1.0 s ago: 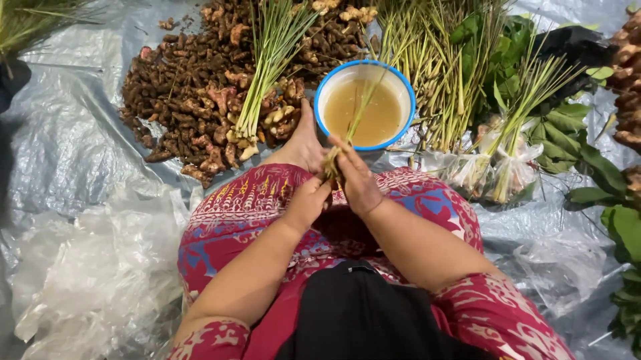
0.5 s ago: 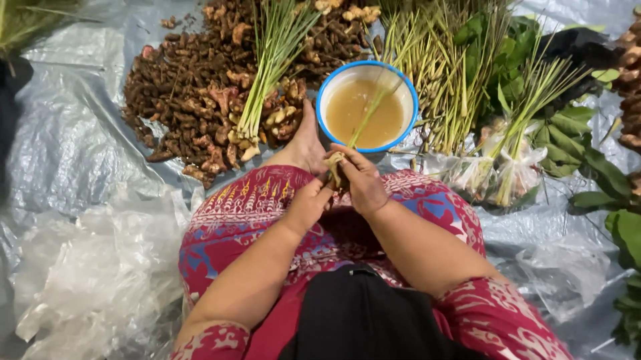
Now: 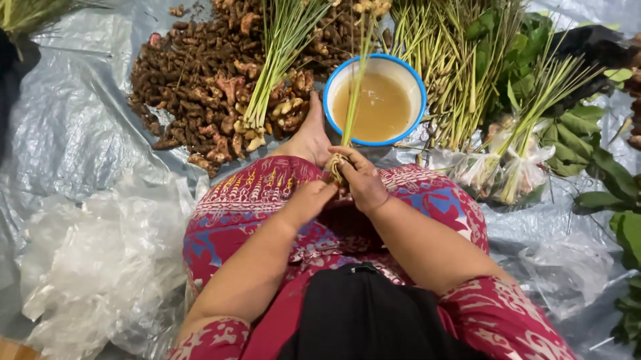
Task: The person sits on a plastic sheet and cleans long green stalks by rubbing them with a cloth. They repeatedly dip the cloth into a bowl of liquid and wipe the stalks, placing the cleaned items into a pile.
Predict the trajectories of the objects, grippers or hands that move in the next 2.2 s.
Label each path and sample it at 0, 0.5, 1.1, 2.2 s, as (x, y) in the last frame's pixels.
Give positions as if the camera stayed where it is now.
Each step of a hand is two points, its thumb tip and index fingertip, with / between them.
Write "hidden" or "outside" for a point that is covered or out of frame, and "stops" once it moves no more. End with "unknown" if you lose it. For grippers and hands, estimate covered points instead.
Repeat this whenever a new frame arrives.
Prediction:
long green lemongrass stalks: (355, 98) (281, 100) (251, 104) (252, 103)
left hand: (338, 184)/(335, 195) (315, 144)/(316, 152) (298, 137)/(302, 154) (302, 141)/(307, 152)
right hand: (340, 162)/(332, 147) (334, 171)/(330, 158) (339, 166)/(328, 149) (336, 174)/(329, 168)

